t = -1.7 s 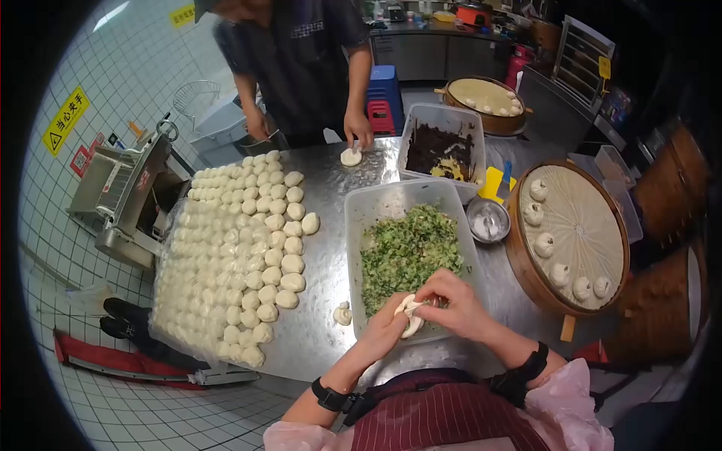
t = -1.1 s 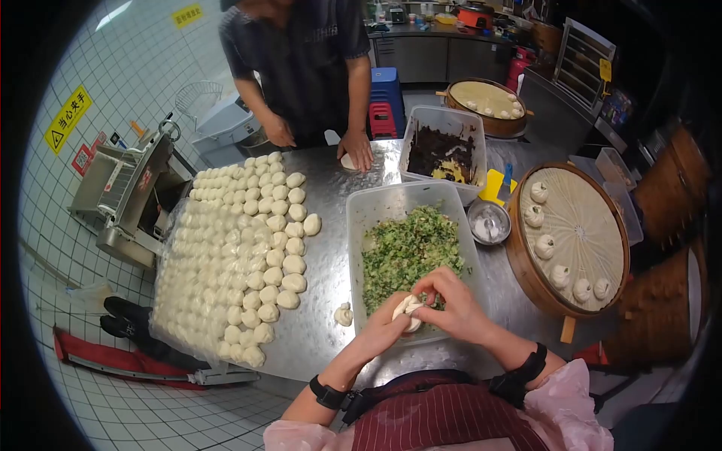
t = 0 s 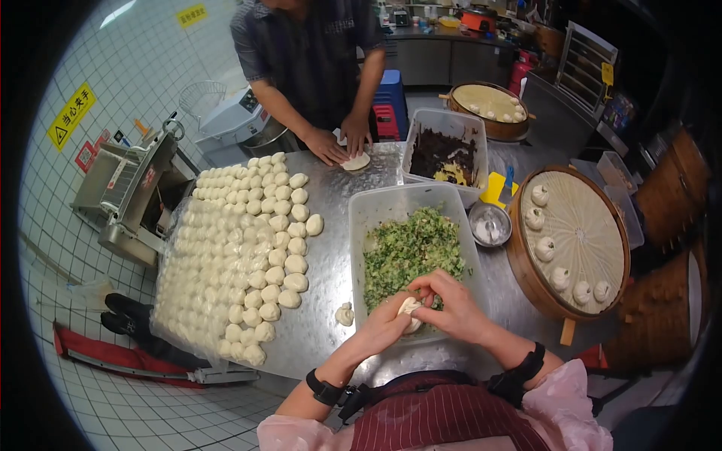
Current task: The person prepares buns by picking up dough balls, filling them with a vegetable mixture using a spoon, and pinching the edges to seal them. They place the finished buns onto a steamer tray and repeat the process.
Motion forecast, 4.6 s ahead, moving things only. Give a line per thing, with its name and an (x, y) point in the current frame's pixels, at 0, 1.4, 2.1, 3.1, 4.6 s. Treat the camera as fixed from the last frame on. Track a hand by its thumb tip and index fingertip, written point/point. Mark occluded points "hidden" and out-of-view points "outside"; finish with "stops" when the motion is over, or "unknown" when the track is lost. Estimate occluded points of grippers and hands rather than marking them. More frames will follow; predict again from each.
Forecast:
pleated white bun: (411, 313) (404, 310) (389, 315) (325, 308) (462, 300)
left hand: (411, 310)/(422, 294) (385, 275)/(410, 294) (376, 266)/(403, 300) (305, 278)/(334, 291) (443, 255)/(476, 267)
right hand: (419, 307)/(418, 295) (415, 307)/(412, 296) (400, 308)/(401, 303) (406, 287)/(411, 283) (473, 319)/(467, 273)

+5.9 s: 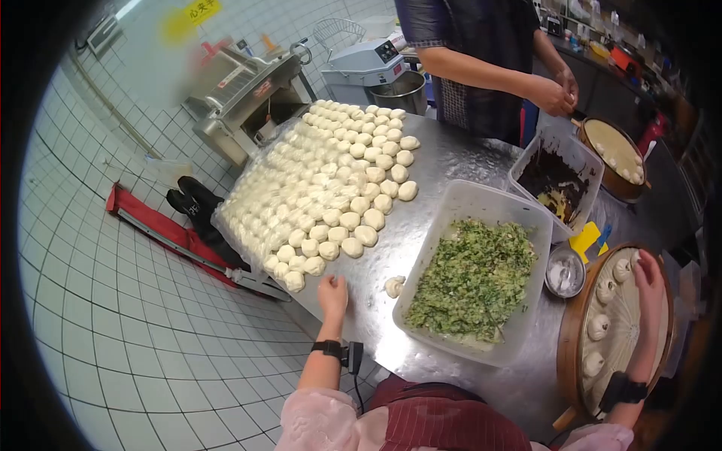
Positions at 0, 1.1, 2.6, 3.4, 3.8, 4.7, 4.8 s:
white bun dough: (352, 247) (336, 289) (340, 298) (402, 263) (424, 255) (443, 272) (441, 271)
left hand: (340, 276)/(334, 278) (316, 286)/(320, 276) (325, 268)/(329, 268) (402, 254)/(412, 248) (425, 248)/(430, 245) (455, 286)/(452, 261) (448, 285)/(447, 258)
right hand: (638, 267)/(640, 253) (331, 275)/(332, 287) (339, 297)/(346, 294) (500, 319)/(501, 317) (463, 301)/(464, 299) (476, 318)/(474, 312) (477, 323)/(474, 314)

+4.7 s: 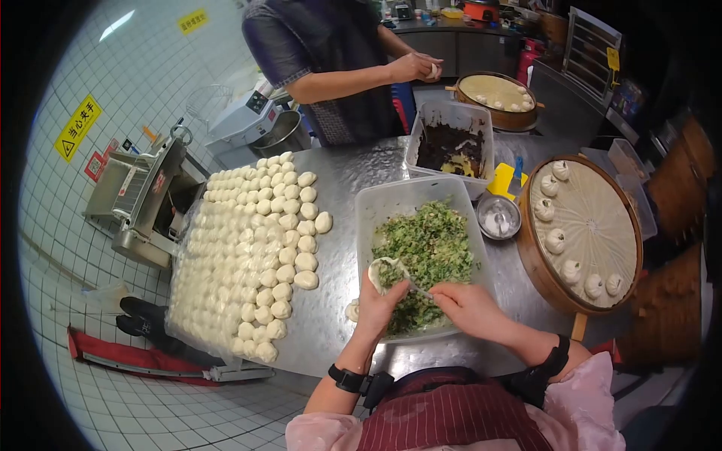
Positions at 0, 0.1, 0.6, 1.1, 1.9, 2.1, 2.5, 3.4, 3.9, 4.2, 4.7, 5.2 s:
white bun dough: (388, 275) (386, 276) (358, 273) (358, 273) (388, 282) (389, 280) (405, 283) (423, 303) (425, 312) (428, 314) (424, 301) (425, 295)
metal spoon: (420, 290) (418, 289) (399, 285) (414, 301) (422, 288) (420, 294) (455, 284) hidden hidden hidden hidden hidden
left hand: (404, 280)/(390, 261) (398, 283)/(385, 262) (366, 283)/(352, 259) (365, 283)/(352, 260) (395, 283)/(388, 263) (405, 282)/(389, 263) (414, 283)/(410, 267) (428, 297)/(430, 281) (428, 300)/(438, 289) (431, 303)/(440, 295) (418, 290)/(428, 285) (413, 286)/(425, 279)
right hand: (438, 296)/(433, 293) (441, 300)/(434, 295) (418, 293)/(419, 294) (421, 306)/(422, 309) (442, 301)/(436, 298) (437, 306)/(433, 300) (465, 291)/(462, 288) (439, 297)/(436, 292) (439, 301)/(437, 292) (438, 307)/(436, 299) (442, 296)/(442, 288) (441, 291)/(442, 282)

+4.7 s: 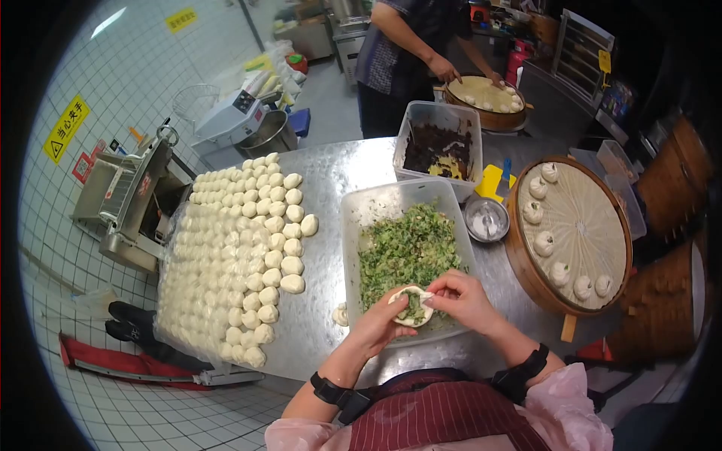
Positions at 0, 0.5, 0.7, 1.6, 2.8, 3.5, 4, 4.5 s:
left hand: (406, 295)/(416, 290) (400, 292)/(412, 285) (410, 303)/(416, 290) (406, 301)/(413, 281) (409, 302)/(416, 280) (412, 304)/(422, 288) (394, 276)/(419, 296) (391, 277)/(416, 293)

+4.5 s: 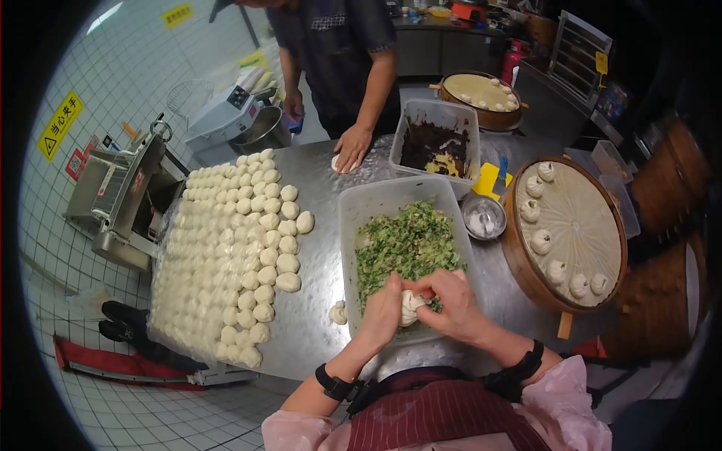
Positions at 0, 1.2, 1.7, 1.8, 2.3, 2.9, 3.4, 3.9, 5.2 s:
white bun dough: (410, 307) (403, 317) (397, 311) (395, 317) (368, 309) (325, 294) (322, 296) (345, 303) (458, 300)
left hand: (392, 275)/(416, 291) (391, 271)/(410, 293) (380, 262)/(412, 292) (378, 261)/(411, 290) (349, 268)/(386, 292) (311, 263)/(341, 282) (308, 265)/(340, 274) (327, 268)/(362, 281) (456, 262)/(477, 284)
right hand: (420, 307)/(419, 297) (414, 311)/(412, 304) (407, 313)/(405, 308) (404, 312)/(403, 307) (383, 276)/(377, 264) (346, 244)/(347, 231) (372, 287)/(377, 287) (393, 262)/(393, 258) (485, 294)/(478, 266)

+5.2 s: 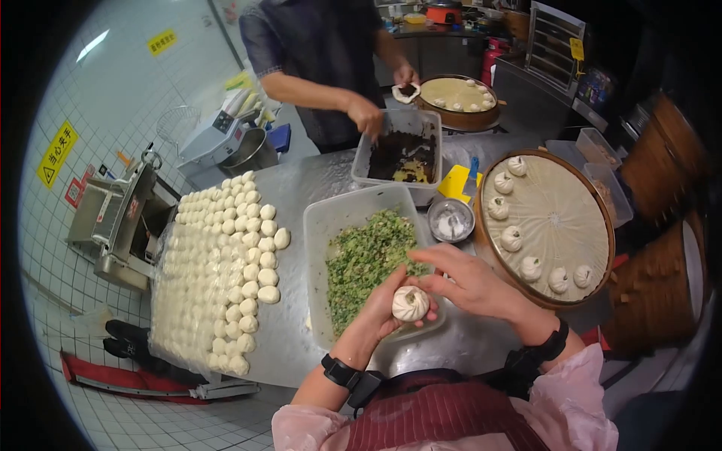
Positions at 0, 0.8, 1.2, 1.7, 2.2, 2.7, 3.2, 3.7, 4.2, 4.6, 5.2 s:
white bun dough: (411, 303) (596, 254) stops
white dough ball: (269, 294) (269, 294) (269, 294) (269, 294) (269, 294) (269, 294) (269, 294) (269, 294) (269, 294) (266, 294) (269, 323)
left hand: (405, 266)/(431, 287) (450, 263)/(466, 280) (426, 266)/(444, 281) (329, 286)/(350, 286) (342, 286)/(363, 290) (340, 289)/(358, 294) (345, 291)/(360, 295) (299, 308)/(310, 305) (266, 363)/(272, 360) (244, 363)/(252, 362) (256, 339)/(265, 332)
right hand: (424, 296)/(415, 269) (589, 260)/(599, 245) (588, 267)/(592, 248) (598, 278)/(599, 279) (595, 274)/(597, 273) (595, 272)/(597, 271) (593, 271)/(594, 273) (603, 256)/(597, 251) (277, 332)/(275, 329) (264, 295)/(269, 287) (265, 333)/(267, 311)

